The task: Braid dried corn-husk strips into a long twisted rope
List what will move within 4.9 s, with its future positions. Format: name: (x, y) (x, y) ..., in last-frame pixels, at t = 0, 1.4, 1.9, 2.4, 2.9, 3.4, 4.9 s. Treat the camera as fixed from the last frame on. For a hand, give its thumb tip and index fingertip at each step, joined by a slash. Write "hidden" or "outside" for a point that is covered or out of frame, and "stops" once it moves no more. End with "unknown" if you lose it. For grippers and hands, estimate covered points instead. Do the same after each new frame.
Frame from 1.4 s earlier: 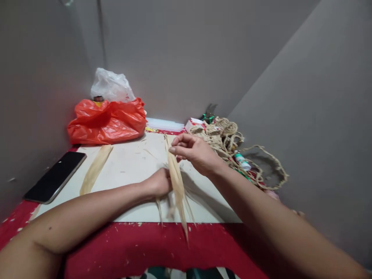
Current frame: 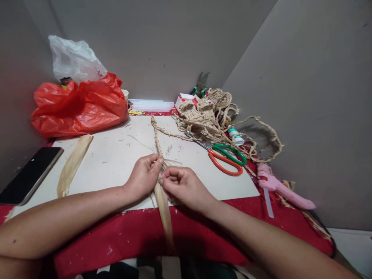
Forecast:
braided corn-husk rope: (158, 142) (159, 143) (153, 140) (150, 123) (159, 143) stops
long corn-husk strip: (164, 208) outside (165, 214) (153, 163) (202, 199) (172, 198) (179, 178)
forked corn-husk piece: hidden (163, 221) (118, 187) (76, 156) stops
left hand: (164, 161)/(161, 171) (166, 162)/(162, 172) (167, 161)/(162, 168) (162, 168)/(157, 171) (166, 161)/(162, 174) stops
right hand: (159, 183)/(163, 185) (346, 112)/(351, 127) (154, 207)/(173, 213) (128, 140)/(125, 144) (180, 179)/(182, 172) (160, 191)/(169, 191) (256, 150)/(246, 151)

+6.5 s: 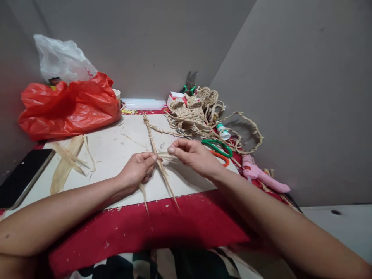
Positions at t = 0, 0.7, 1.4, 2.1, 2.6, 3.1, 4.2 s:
long corn-husk strip: (166, 157) (165, 158) (177, 165) (163, 160) (164, 176) hidden hidden
left hand: (159, 156)/(160, 162) (160, 156)/(157, 165) (160, 158)/(158, 167) (161, 160)/(160, 169) (162, 161)/(155, 170) (157, 164)/(152, 170) (160, 161)/(155, 169)
right hand: (169, 149)/(172, 155) (171, 157)/(173, 162) (176, 148)/(171, 140) (165, 162)/(167, 171) (160, 163)/(164, 174) (158, 166)/(163, 172) (154, 174)/(161, 171)

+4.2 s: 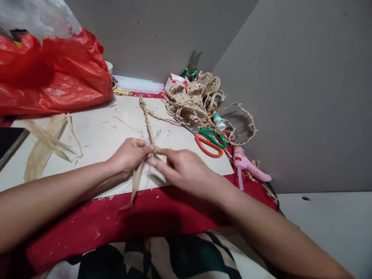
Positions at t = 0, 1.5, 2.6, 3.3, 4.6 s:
left hand: (156, 148)/(151, 156) (151, 151)/(148, 159) (155, 142)/(156, 145) (155, 152)/(156, 160) (159, 154)/(154, 161)
right hand: (151, 162)/(157, 159) (154, 146)/(155, 156) (158, 149)/(158, 154) (156, 154)/(157, 163) (166, 154)/(167, 165)

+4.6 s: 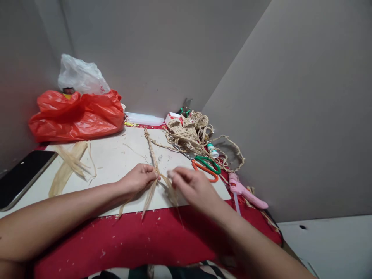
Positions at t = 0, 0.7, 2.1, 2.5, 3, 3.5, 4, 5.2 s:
thin corn-husk strip: (92, 160) (92, 160) (92, 160) (92, 160) (92, 160) (92, 160) (92, 160) (145, 183)
left hand: (162, 176)/(158, 182) (154, 180)/(154, 187) (158, 175)/(160, 183) (159, 176)/(154, 184) (164, 178)/(157, 185) (164, 177)/(161, 184) (162, 182)/(154, 186) (153, 174)/(152, 178)
right hand: (168, 175)/(169, 186) (157, 176)/(160, 184) (161, 177)/(161, 185) (165, 179)/(168, 187) (160, 194)/(161, 203) (158, 170)/(164, 183) (156, 174)/(167, 184) (159, 172)/(167, 181)

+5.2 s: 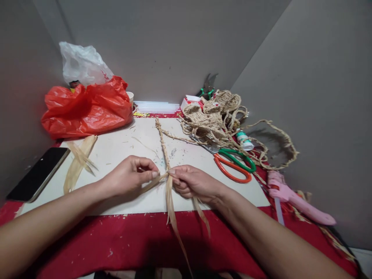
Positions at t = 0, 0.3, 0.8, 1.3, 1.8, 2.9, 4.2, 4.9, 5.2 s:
thin corn-husk strip: (152, 183) (153, 186) (147, 189) (133, 186) (148, 202) hidden hidden hidden hidden
left hand: (161, 175)/(159, 179) (169, 171)/(165, 173) (170, 176)/(162, 173) (162, 182)/(162, 180) (166, 186)/(168, 181) (169, 179)/(169, 185) (169, 177)/(163, 188) (168, 180)/(164, 190) (172, 184)/(171, 194)
right hand: (169, 171)/(179, 182) (169, 170)/(179, 182) (168, 172)/(178, 183) (161, 176)/(170, 189) (163, 174)/(174, 187) (167, 180)/(171, 187) (167, 183)/(171, 192) (171, 190)/(174, 202) (166, 200)/(167, 204)

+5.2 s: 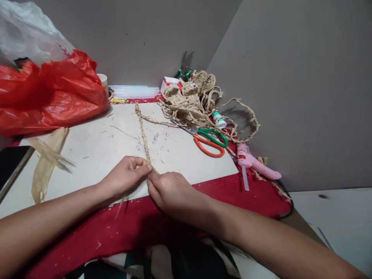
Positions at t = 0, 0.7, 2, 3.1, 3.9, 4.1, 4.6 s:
braided corn-husk rope: (144, 139) (141, 136) (139, 138) (139, 141) (134, 117) (141, 98) (185, 22)
left hand: (153, 169)/(153, 179) (153, 168)/(155, 178) (148, 166)/(147, 178) (152, 167)/(149, 179) (138, 143)/(132, 156) (134, 136)/(129, 150) (116, 84)/(117, 97)
right hand: (150, 185)/(151, 189) (145, 166)/(157, 178) (145, 168)/(150, 176) (147, 199)/(155, 208) (136, 85)/(136, 90) (159, 40)/(160, 43) unknown

